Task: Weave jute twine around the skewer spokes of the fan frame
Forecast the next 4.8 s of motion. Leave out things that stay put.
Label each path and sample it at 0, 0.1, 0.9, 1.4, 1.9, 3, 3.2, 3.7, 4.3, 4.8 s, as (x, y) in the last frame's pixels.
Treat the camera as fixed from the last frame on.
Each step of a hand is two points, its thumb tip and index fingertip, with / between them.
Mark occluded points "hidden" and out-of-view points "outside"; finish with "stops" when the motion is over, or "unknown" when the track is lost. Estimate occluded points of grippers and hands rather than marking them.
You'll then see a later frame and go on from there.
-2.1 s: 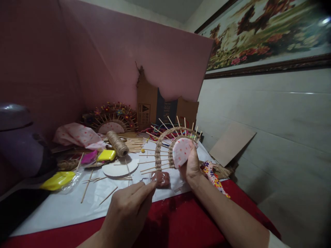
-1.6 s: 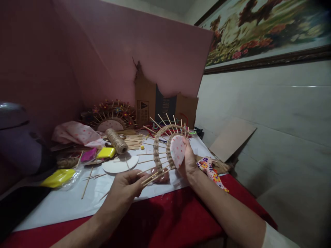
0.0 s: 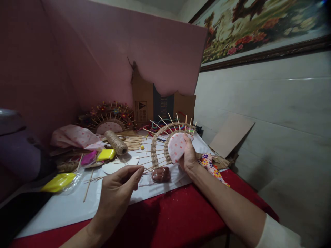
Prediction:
jute twine strand: (147, 169) (147, 169) (144, 168) (144, 168) (144, 167) (146, 170) (144, 169) (145, 168) (145, 163) (144, 163)
left hand: (146, 171)/(145, 170) (145, 170)/(144, 169) (140, 166)/(136, 177) (138, 168)/(134, 179) (139, 169)/(136, 176) (142, 169)/(144, 170) (138, 169)/(139, 167) (137, 169)/(139, 167) (136, 167)/(139, 164) (137, 169)/(136, 165)

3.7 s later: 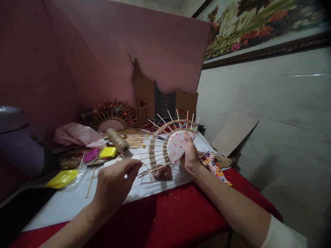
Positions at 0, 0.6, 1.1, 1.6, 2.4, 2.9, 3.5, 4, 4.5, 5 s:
jute twine strand: (146, 166) (146, 161) (145, 160) (148, 170) (153, 167) (151, 165) (149, 167) (148, 168) (147, 164) (146, 165)
left hand: (138, 167)/(140, 165) (137, 165)/(140, 162) (138, 167)/(137, 163) (148, 170)/(146, 170) (150, 171)/(153, 168) (150, 166)/(153, 168) (151, 168)/(150, 169) (146, 165)/(143, 169) (139, 165)/(141, 162) (141, 163)/(141, 163)
right hand: (187, 132)/(180, 136) (187, 134)/(181, 137) (187, 134)/(181, 136) (180, 135)/(174, 137) (187, 136)/(179, 137) (187, 135)/(179, 138) (184, 136)/(177, 137) (183, 135)/(175, 137) (183, 134)/(178, 136) (184, 134)/(179, 137)

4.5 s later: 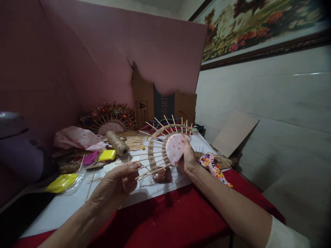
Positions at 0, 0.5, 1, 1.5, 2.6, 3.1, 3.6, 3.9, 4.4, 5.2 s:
skewer fan frame with pink fabric center: (170, 147) (171, 145) (169, 147) (170, 146) (164, 152) (169, 148) (168, 149) stops
left hand: (138, 168)/(140, 165) (140, 166)/(140, 166) (139, 167)/(139, 167) (139, 163)/(136, 167) (147, 169)/(142, 175) (148, 173)/(145, 179) (151, 174)/(146, 182) (142, 172)/(145, 172) (151, 173)/(152, 175) (151, 176)/(149, 174)
right hand: (182, 136)/(177, 138) (183, 136)/(179, 139) (181, 136)/(177, 139) (183, 135)/(177, 138) (175, 139)/(170, 141) (182, 137)/(175, 138) stops

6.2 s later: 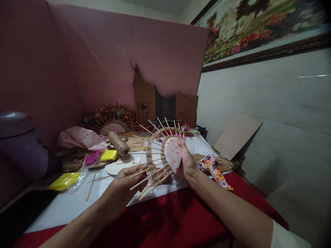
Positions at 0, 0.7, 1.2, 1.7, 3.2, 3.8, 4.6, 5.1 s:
skewer fan frame with pink fabric center: (168, 152) (165, 149) (166, 148) (165, 148) (166, 148) (162, 151) (161, 148) (165, 146)
jute twine strand: (147, 171) (145, 168) (145, 171) hidden (142, 167) (141, 166) (140, 167) (144, 168)
left hand: (147, 172)/(154, 167) (145, 170)/(147, 174) (143, 169)/(140, 178) unknown
right hand: (178, 140)/(172, 142) (169, 145)/(156, 155) (167, 146)/(158, 155) (167, 147)/(158, 153) (169, 146)/(160, 154) (164, 150)/(154, 157) (167, 147)/(154, 154) (172, 143)/(156, 151)

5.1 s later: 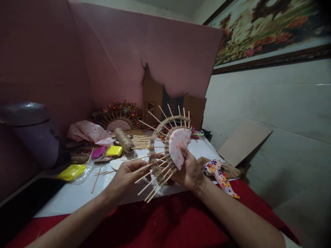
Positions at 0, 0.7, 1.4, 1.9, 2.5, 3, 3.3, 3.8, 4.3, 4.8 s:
skewer fan frame with pink fabric center: (172, 146) (184, 141) (181, 142) (181, 142) (180, 143) (179, 142) (179, 143) (169, 150) stops
left hand: (153, 168)/(156, 171) (157, 173)/(155, 168) (154, 168)/(156, 165) (152, 168)/(156, 164) (152, 169)/(153, 171) (151, 166)/(149, 176) (136, 159)/(140, 155) (146, 164)/(148, 158) (148, 163)/(148, 163) (148, 163)/(151, 162)
right hand: (179, 144)/(163, 151) (190, 139)/(176, 137) (186, 141)/(169, 139) (185, 142)/(171, 138) (185, 143)/(169, 139) (183, 145)/(166, 144) (184, 144)/(165, 145) (175, 147)/(157, 152) (177, 146)/(159, 151) (171, 153)/(160, 155)

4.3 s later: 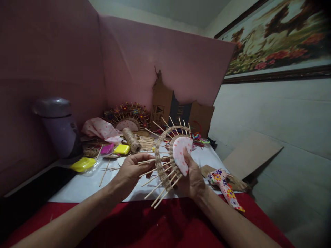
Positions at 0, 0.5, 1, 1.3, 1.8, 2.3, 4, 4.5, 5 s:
skewer fan frame with pink fabric center: (175, 153) (175, 153) (176, 153) (174, 153) (174, 152) (171, 154) (170, 157) (170, 156) (167, 161)
jute twine strand: hidden hidden (153, 159) (153, 159) (152, 159) (150, 165) (145, 162) (147, 158) (145, 161)
right hand: (184, 149)/(167, 152) (178, 156)/(168, 156) (181, 157)/(170, 160) (179, 158)/(167, 161) (178, 157)/(166, 159) (179, 161)/(162, 158) (180, 166)/(161, 160) (178, 164)/(163, 166) (179, 171)/(164, 171)

